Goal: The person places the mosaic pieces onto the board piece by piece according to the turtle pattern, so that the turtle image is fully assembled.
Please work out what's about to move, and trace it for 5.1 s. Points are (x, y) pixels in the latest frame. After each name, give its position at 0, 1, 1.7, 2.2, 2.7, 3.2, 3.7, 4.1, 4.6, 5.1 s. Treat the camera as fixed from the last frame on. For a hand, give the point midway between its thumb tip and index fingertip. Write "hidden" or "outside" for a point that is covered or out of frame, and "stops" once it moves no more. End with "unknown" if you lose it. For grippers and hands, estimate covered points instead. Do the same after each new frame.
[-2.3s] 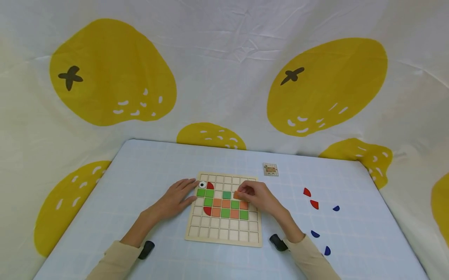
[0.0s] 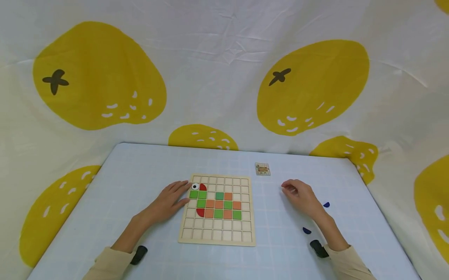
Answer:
red quarter-circle tile: hidden (298, 189) (293, 188) (280, 184) (263, 179) (244, 181) (225, 183) (215, 188) (210, 193) (210, 195)
right hand: (283, 190) (296, 191) (290, 192) (279, 187) (261, 183) (241, 184) (223, 186) (212, 188) (208, 193) (209, 195)

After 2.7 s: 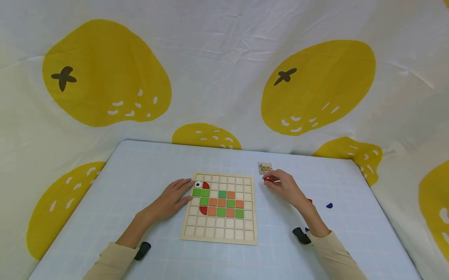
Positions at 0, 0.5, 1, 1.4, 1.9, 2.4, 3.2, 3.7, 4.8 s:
red quarter-circle tile: (267, 178) (247, 180) (228, 182) (218, 187) (213, 191) stops
right hand: (264, 182) (244, 183) (226, 185) (215, 187) (211, 191) (212, 193) (228, 190) (249, 188) (299, 197)

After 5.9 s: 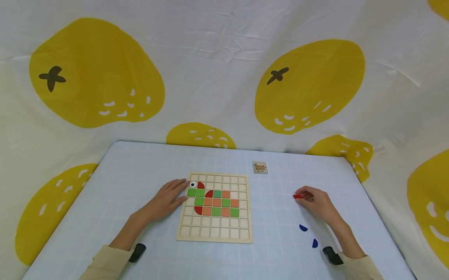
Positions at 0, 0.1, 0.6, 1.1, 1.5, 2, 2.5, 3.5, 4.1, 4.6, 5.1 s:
red quarter-circle tile: (297, 196) (296, 194) (285, 189) (273, 185) (261, 185) (248, 188) (238, 193) (234, 194) stops
right hand: (298, 200) (296, 199) (284, 192) (270, 188) (258, 186) (245, 189) (236, 191) (230, 194) (244, 191) (268, 190) (294, 191)

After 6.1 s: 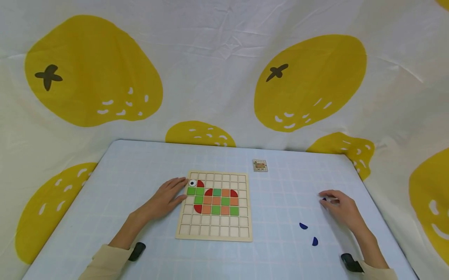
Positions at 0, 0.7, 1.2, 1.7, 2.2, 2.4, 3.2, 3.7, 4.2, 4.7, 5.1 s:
blue semicircle tile: (324, 200) (322, 200) (316, 197) (299, 195) (278, 193) (270, 192) (244, 199) stops
right hand: (322, 200) (322, 204) (315, 201) (299, 197) (279, 194) (270, 194) (244, 201) (243, 203) (244, 204) (248, 204) (264, 205)

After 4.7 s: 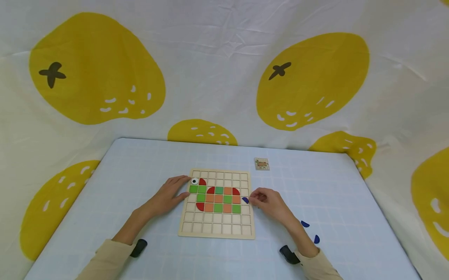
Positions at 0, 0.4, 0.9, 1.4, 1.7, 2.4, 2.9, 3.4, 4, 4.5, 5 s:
blue semicircle tile: (305, 224) hidden hidden hidden hidden (303, 216) (292, 210) (278, 203) (258, 198) (241, 203) (229, 211)
right hand: (250, 202) (266, 204) (288, 211) (299, 220) (300, 222) (301, 222) (292, 214) (277, 207) (257, 202) (240, 207) (227, 215)

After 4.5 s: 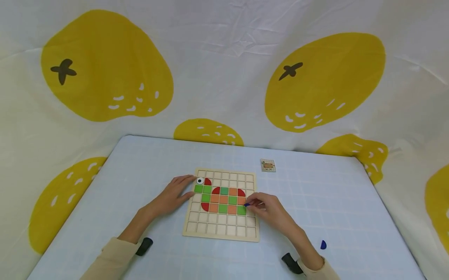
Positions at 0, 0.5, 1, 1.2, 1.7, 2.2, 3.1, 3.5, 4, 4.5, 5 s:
blue semicircle tile: (247, 205) (234, 212) (231, 217) (230, 219) (230, 222) stops
right hand: (246, 208) (232, 216) (229, 221) (228, 222) (229, 224) (236, 220) (280, 217) (298, 225) (314, 238) (320, 249) (320, 246)

